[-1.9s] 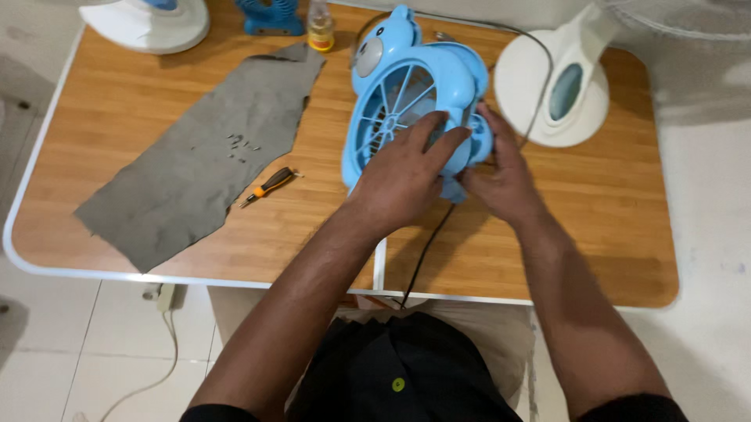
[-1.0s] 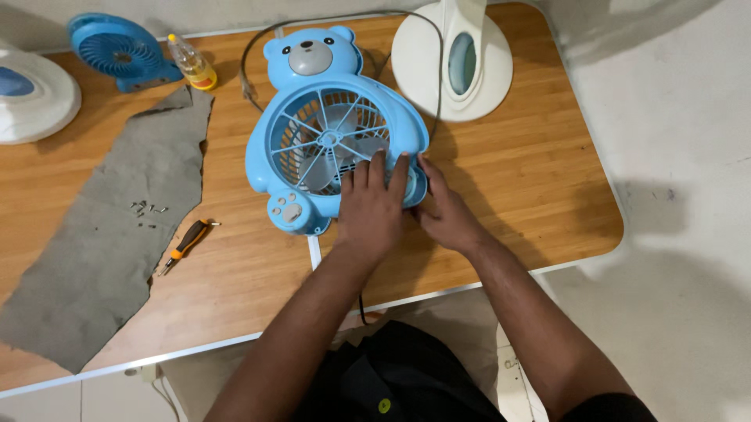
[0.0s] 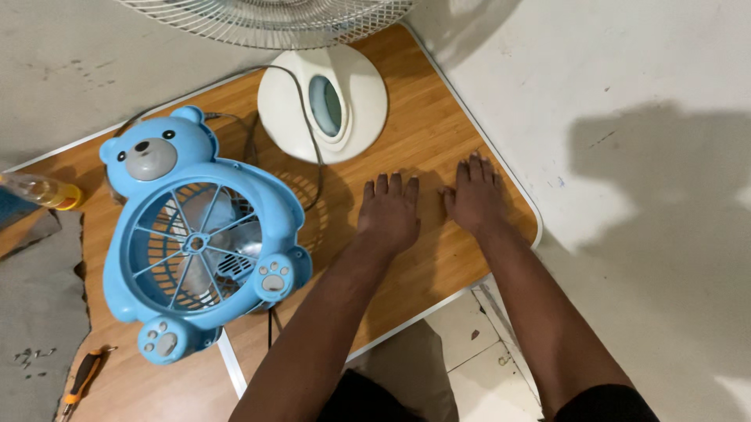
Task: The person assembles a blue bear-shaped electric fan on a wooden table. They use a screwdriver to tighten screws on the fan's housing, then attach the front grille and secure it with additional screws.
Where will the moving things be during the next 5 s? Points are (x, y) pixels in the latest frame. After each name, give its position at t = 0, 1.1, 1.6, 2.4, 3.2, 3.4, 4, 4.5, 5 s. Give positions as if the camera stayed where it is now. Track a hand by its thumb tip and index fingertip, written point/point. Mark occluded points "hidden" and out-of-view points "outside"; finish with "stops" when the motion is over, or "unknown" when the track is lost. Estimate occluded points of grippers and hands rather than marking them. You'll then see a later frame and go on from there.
blue bear-shaped front grille cover: (196, 243) (196, 243) (196, 243) (196, 243) (196, 243) (196, 243) (221, 230) (239, 218) (241, 215)
small metal screw: hidden hidden (276, 231) (60, 351) (66, 337) (65, 339) hidden hidden hidden
left hand: (414, 219)/(410, 176) (352, 253)/(335, 206) (289, 285)/(247, 242) (77, 386)/(67, 375) (88, 387)/(74, 379) (81, 388)/(67, 380) (262, 317)/(227, 270) (272, 300)/(253, 278) (278, 295)/(259, 277)
right hand: (444, 189)/(464, 160) (403, 220)/(394, 214) (287, 233)/(282, 225) (79, 343)/(77, 335) (78, 328)/(76, 324) (71, 325)/(72, 318) (274, 249)/(270, 226) (326, 226)/(335, 210) (321, 230)/(332, 222)

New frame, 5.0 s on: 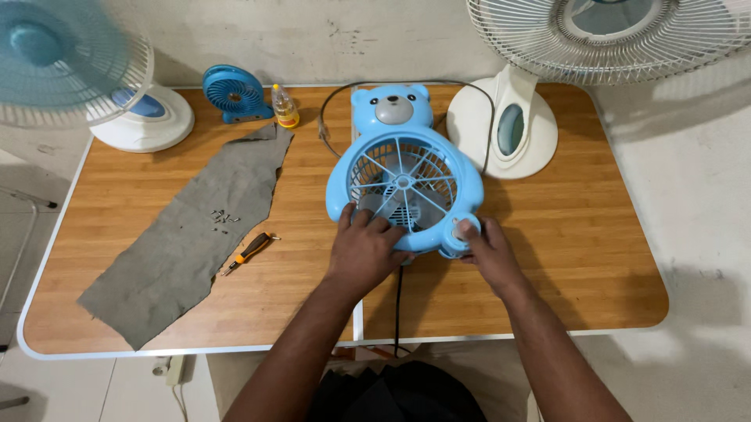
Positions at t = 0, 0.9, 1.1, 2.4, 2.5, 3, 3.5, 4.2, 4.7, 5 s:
blue bear-shaped front grille cover: (404, 182) (312, 143) (339, 154) (378, 190) (372, 197) (330, 223) (265, 231) (329, 219) (359, 225) (340, 230)
blue bear-shaped fan housing with blades: (404, 202) (404, 202) (404, 202) (404, 202) (404, 202) (404, 202) (419, 194) (471, 205) (472, 225) (472, 225)
left hand: (409, 257)/(399, 236) (238, 213)/(276, 189) (267, 219)/(304, 197) (285, 207)/(296, 202) (284, 207)/(296, 207) (255, 228)/(268, 234) (189, 254)/(202, 257) (269, 225)/(278, 231) (291, 231)/(300, 232) (262, 244)/(256, 236)
right hand: (463, 223)/(463, 222) (447, 203)/(448, 186) (431, 195)/(416, 181) (439, 209)/(436, 193) (434, 211)/(429, 195) (449, 197)/(453, 179) (470, 204)/(463, 206) (526, 217)/(517, 219) (433, 237)/(435, 205) (393, 258)/(388, 248)

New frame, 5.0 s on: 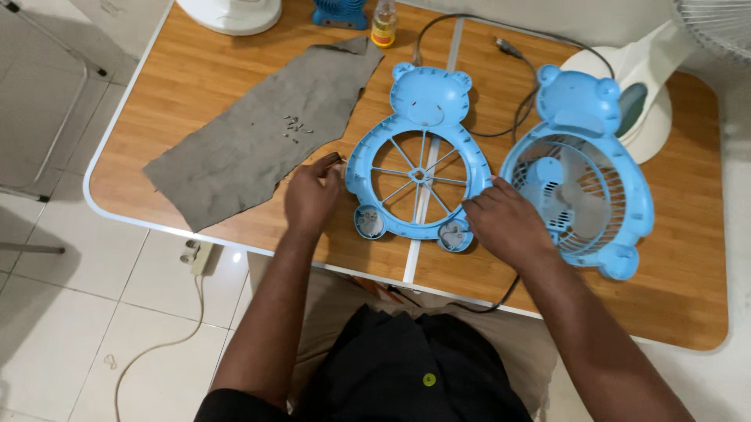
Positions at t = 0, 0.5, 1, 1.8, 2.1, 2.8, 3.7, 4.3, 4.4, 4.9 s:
blue bear-shaped front grille cover: (419, 175) (415, 173) (412, 174) (398, 174) stops
orange and black screwdriver: (327, 162) (306, 158) (367, 186) (326, 186) (299, 180) (299, 176) (284, 180) (280, 185) (282, 185) (272, 181)
left hand: (335, 168)/(328, 157) (300, 183)/(298, 181) (365, 215)/(367, 203) (356, 232)/(341, 198) (354, 227)/(340, 207) (355, 226)/(343, 202) stops
right hand: (470, 219)/(467, 207) (446, 219)/(442, 202) (401, 192)/(405, 185) (367, 199)/(377, 183) (350, 196)/(361, 181) (351, 194)/(361, 177) (338, 199)/(351, 187) (338, 192)/(350, 182) (342, 193)/(352, 179) (330, 191)/(349, 188)

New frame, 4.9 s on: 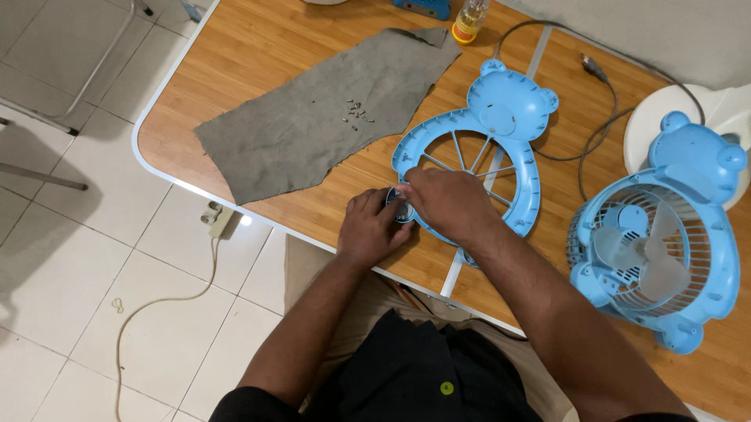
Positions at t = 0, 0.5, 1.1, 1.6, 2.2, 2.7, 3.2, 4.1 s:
orange and black screwdriver: (401, 192) (380, 210) (389, 177) (406, 186) (425, 197) (425, 197) (414, 195) (434, 178)
left hand: (409, 226)/(401, 196) (409, 226)/(399, 206) (410, 224)/(399, 202) (414, 226)/(403, 197) (405, 220)/(397, 190) (408, 211)/(405, 197) (405, 206)/(402, 199) (412, 227)/(397, 199)
right hand: (399, 189)/(416, 187) (428, 199)/(420, 183) (402, 202)/(393, 179) (401, 187)/(398, 181) (425, 205)/(424, 189) (427, 206)/(423, 192) (409, 199)/(426, 194) (428, 186)/(433, 164)

